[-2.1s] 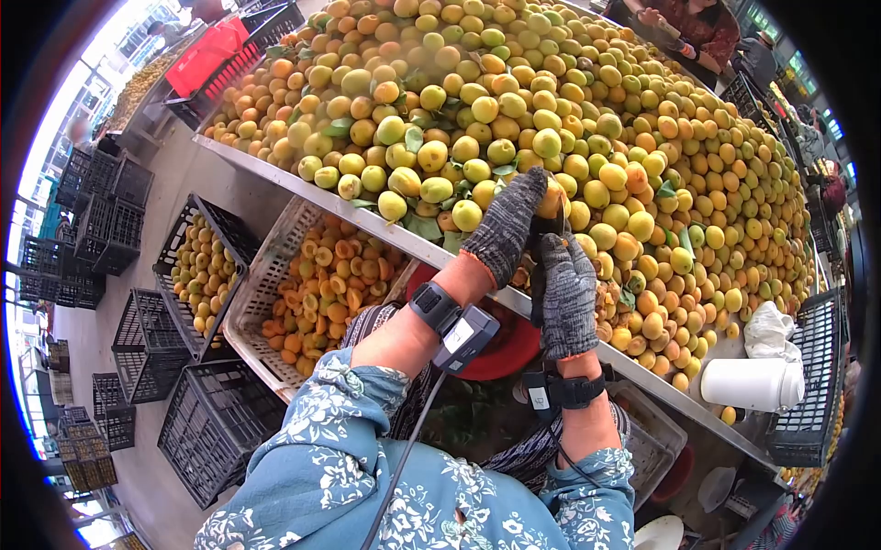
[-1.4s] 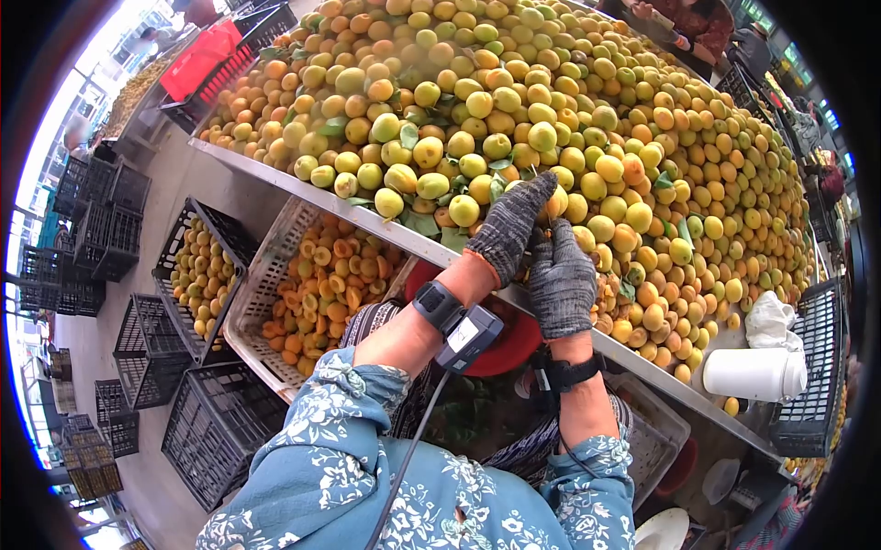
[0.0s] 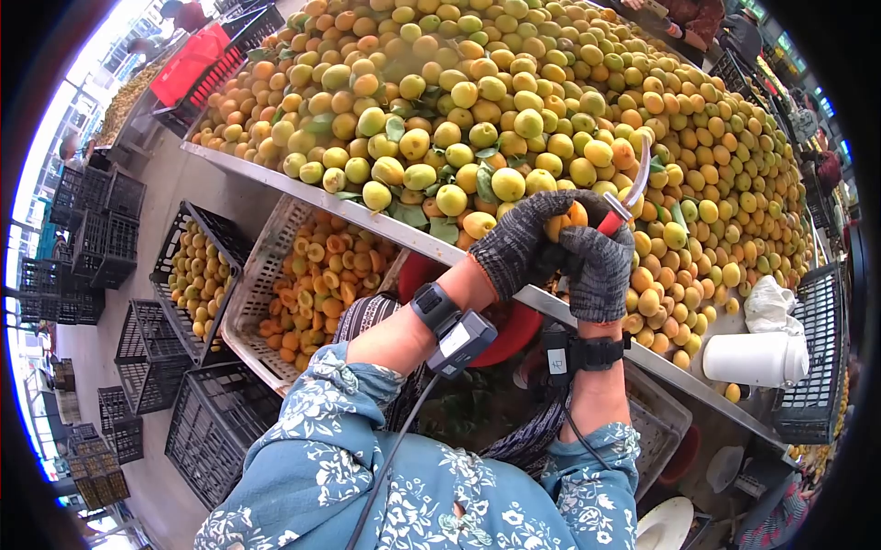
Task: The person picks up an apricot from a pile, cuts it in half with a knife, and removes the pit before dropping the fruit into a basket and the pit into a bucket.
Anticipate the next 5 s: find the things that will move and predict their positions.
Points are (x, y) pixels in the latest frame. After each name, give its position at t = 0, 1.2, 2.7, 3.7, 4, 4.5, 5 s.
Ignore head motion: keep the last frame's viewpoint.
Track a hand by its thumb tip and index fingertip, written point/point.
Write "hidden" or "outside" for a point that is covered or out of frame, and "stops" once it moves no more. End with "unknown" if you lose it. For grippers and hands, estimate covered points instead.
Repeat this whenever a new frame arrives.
curved knife with red handle: (622, 206) (683, 217) (671, 209) (659, 199) (656, 205) (590, 192) (623, 218)
orange apricot: (566, 220) (557, 245) (563, 259) (559, 257) (559, 251) (543, 236) (424, 176)
left hand: (564, 194)/(582, 205) (561, 274)/(567, 216) (573, 244)/(583, 233) (569, 261)/(582, 226) (571, 247)/(584, 227) (548, 217)/(555, 201) (425, 138)/(441, 145)
right hand: (572, 235)/(572, 198) (669, 205)/(654, 193) (662, 197)/(644, 189) (645, 187)/(631, 190) (650, 188)/(634, 186) (564, 198)/(568, 195) (602, 226)/(601, 226)

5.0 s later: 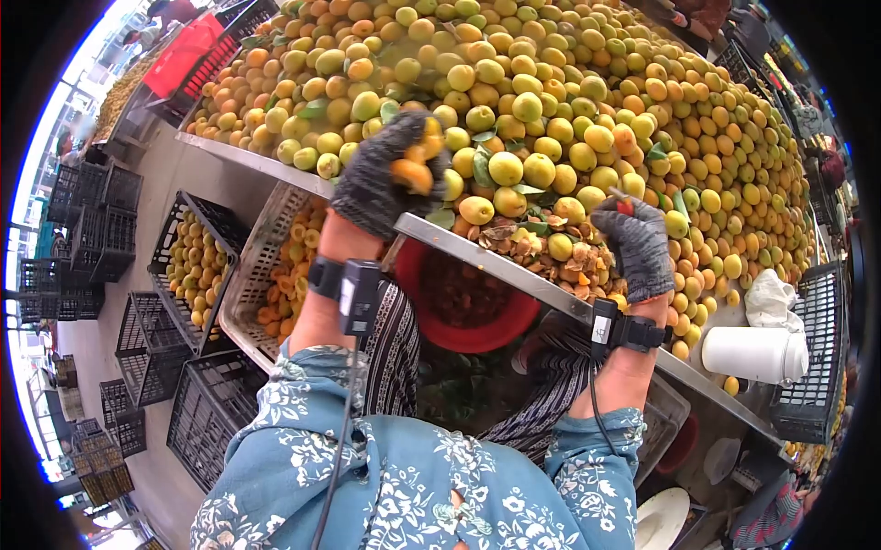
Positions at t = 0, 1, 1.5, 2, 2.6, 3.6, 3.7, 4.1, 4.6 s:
curved knife with red handle: (624, 205) (653, 176) (654, 171) (546, 175) (533, 189) (537, 188) (539, 185) (529, 191) (531, 194)
yellow-green apricot: (505, 168) (514, 165) (542, 144) (506, 123) (495, 135) (525, 154) (527, 155) (515, 164) (517, 164)
left hand: (417, 121)/(435, 129) (520, 179)/(521, 150) (548, 164)/(539, 133) (515, 138)/(521, 109) (491, 133)/(516, 110) (509, 137)/(543, 153) (508, 141)/(536, 147) (505, 144)/(520, 146) (507, 146)/(519, 137)
right hand: (602, 213)/(600, 213) (629, 169)/(632, 170) (632, 162)/(634, 162) (556, 179)/(538, 182) (541, 192)/(523, 193) (532, 194)/(520, 195) (532, 196)/(521, 199) (530, 198)/(514, 207) (516, 214)/(523, 193)

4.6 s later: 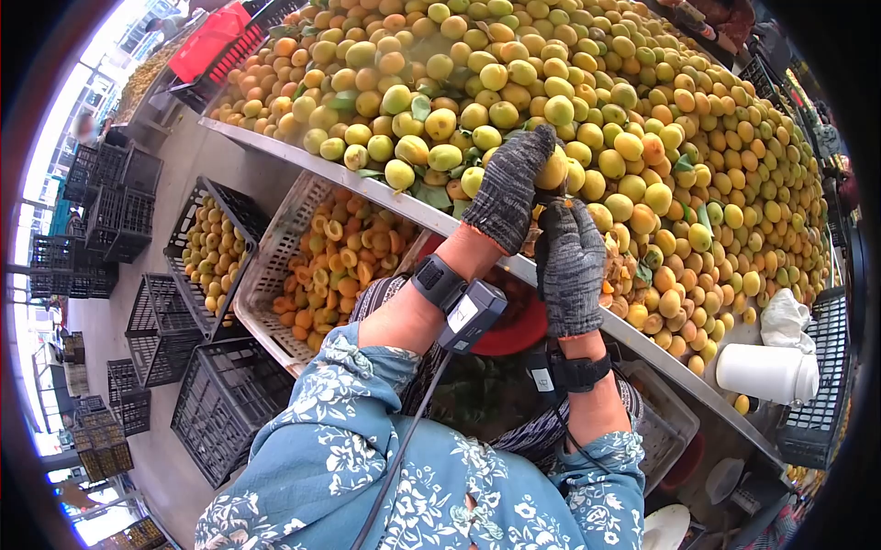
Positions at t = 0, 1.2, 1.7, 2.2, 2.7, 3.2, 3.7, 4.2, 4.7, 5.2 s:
curved knife with red handle: (563, 198) (579, 189) (577, 201) (581, 196) (581, 203) (579, 204) (585, 207) (586, 208) (585, 204) (574, 200)
yellow-green apricot: (551, 166) (573, 167) (568, 165) (576, 170) (576, 176) (569, 167) (572, 182) (575, 184) (569, 177) (566, 176)
left hand: (541, 147)/(553, 139) (559, 147)/(578, 154) (552, 158)/(562, 141) (564, 174)/(569, 149) (563, 174)/(570, 156) (549, 159)/(559, 143) (579, 183)/(584, 163) (572, 166)/(585, 145) (572, 175)/(582, 157) (551, 147)/(570, 150)
right hand: (548, 216)/(555, 196) (572, 204)/(565, 198) (550, 250)/(558, 216) (556, 237)/(561, 203) (558, 239)/(566, 211) (558, 230)/(560, 211) (569, 229)/(571, 209) (578, 222)/(576, 211) (560, 241)/(568, 211) (562, 218)/(562, 200)

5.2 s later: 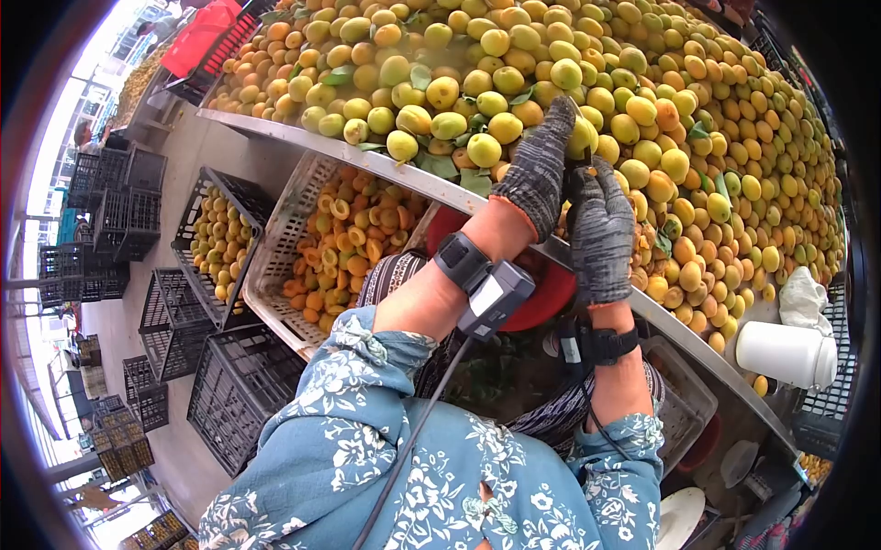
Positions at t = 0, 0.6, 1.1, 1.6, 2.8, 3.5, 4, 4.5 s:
curved knife with red handle: (588, 164) (577, 167) (588, 162) (589, 167) (564, 164) (581, 167) (585, 171) (573, 164)
yellow-green apricot: (578, 137) (553, 134) (568, 123) (569, 120) (557, 144) (565, 143) (576, 147) (564, 144)
left hand: (559, 107)/(580, 111) (543, 113)/(555, 92) (542, 87)/(573, 109) (544, 86)/(585, 111) (564, 141)/(572, 126) (555, 116)/(572, 117) (562, 115)/(579, 126) (560, 117)/(572, 122)
right hand: (576, 183)/(575, 164) (565, 190)/(566, 172) (574, 193)/(573, 174) (576, 185)/(574, 175) (557, 179)/(568, 162) (564, 191)/(568, 170) (579, 183)/(589, 163) (573, 184)/(582, 162)

